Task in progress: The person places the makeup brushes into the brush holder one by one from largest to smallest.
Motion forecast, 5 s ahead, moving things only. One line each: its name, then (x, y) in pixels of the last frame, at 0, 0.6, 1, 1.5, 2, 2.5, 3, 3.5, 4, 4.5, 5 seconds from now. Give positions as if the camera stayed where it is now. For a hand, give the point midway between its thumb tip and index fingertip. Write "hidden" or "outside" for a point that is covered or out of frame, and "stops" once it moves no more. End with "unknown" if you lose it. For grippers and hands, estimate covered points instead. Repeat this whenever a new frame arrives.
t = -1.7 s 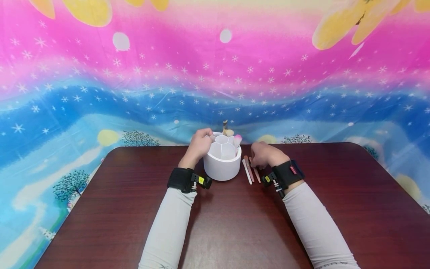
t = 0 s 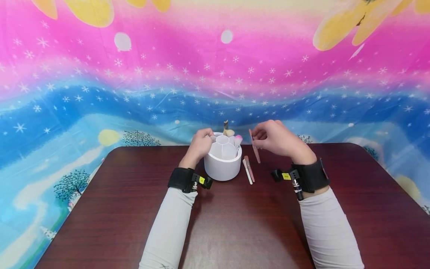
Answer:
slim peach makeup brush: (255, 146) (245, 142) (238, 144) (234, 149) (234, 153) stops
right hand: (254, 141) (246, 140) (242, 141) (239, 145) (239, 148) (242, 141) (249, 144) (251, 158) (251, 163) (253, 162) (256, 162)

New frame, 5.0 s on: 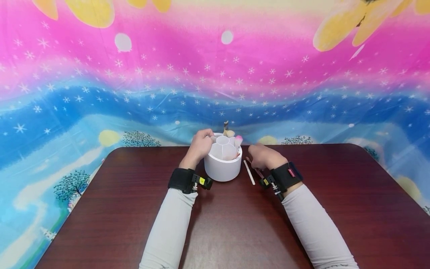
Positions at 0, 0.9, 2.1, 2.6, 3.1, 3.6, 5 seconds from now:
mauve brush with brown bristles: (255, 169) (254, 151) (238, 135) (234, 140) (231, 152) stops
right hand: (256, 163) (254, 147) (240, 134) (236, 141) (238, 143) (242, 141) (251, 166)

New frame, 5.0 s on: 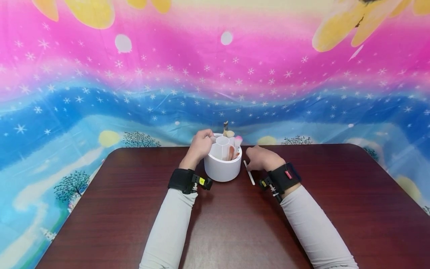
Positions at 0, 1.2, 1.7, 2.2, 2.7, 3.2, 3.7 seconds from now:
thin white makeup brush: (249, 173) (257, 160) (252, 143) (240, 134) (231, 144) (231, 153) (233, 156)
right hand: (251, 166) (259, 156) (252, 138) (243, 133) (233, 142) (231, 146) (238, 139)

